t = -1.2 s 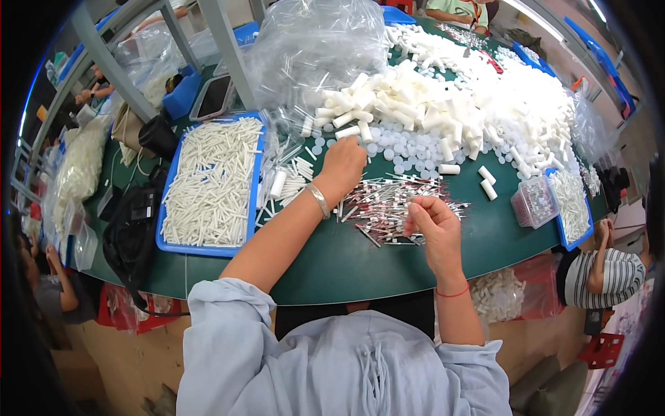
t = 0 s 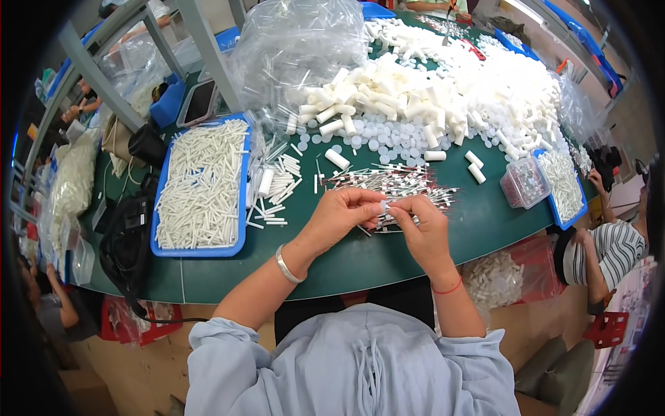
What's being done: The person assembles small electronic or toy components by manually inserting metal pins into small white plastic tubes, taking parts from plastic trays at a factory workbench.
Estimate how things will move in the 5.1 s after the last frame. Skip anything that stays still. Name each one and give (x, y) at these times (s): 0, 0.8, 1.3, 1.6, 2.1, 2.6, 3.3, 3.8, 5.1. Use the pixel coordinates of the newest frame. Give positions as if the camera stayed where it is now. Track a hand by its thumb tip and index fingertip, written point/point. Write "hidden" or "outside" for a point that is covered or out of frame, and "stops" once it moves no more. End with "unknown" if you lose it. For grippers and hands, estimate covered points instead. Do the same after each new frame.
white plastic tube: (337, 159) (345, 153) (373, 210) (366, 225) (356, 230) (358, 227) (398, 184) (376, 229) (386, 265)
metal pin with white sleeve: (391, 210) (436, 193) (396, 202) hidden hidden hidden hidden hidden hidden
translucent round cap: (384, 207) (417, 189) (390, 198) (379, 215) hidden hidden hidden hidden hidden
translucent round cap: hidden hidden hidden hidden hidden hidden (348, 150) hidden (386, 261)
left hand: (379, 208)/(384, 200) (345, 161)/(347, 152) (373, 205)/(380, 195) (366, 215)/(378, 214) (357, 223)/(362, 209) (363, 217)/(366, 202) (344, 158)/(348, 142) (388, 233)/(384, 224) (384, 237)/(388, 265)
right hand: (393, 210)/(396, 205) (424, 186)/(423, 186) (388, 208)/(391, 199) (385, 219)/(387, 212) (384, 226)/(378, 218) (369, 233)/(365, 213) (399, 194)/(399, 182) (386, 236)/(384, 216) (397, 247)/(374, 233)

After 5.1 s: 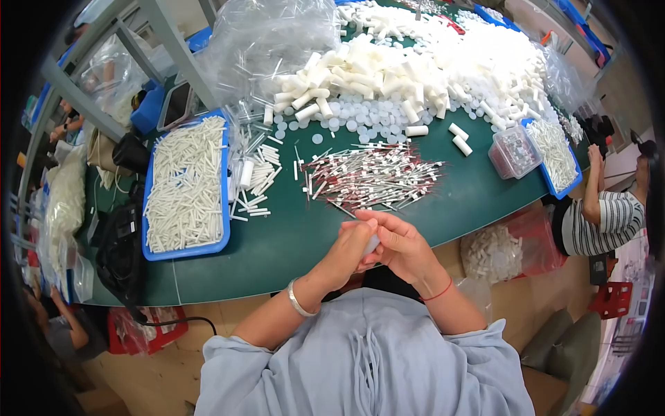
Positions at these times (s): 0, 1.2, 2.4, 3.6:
white plastic tube: (371, 245) (479, 301) (427, 285) (463, 301)
translucent round cap: (373, 241) (479, 297) (431, 279) (467, 293)
left hand: (368, 217)/(376, 246) (302, 182)/(304, 170) (424, 296)/(430, 282) (440, 289)/(456, 252)
right hand: (382, 226)/(358, 214) (476, 304)/(480, 290) (415, 305)/(437, 278) (453, 318)/(471, 292)

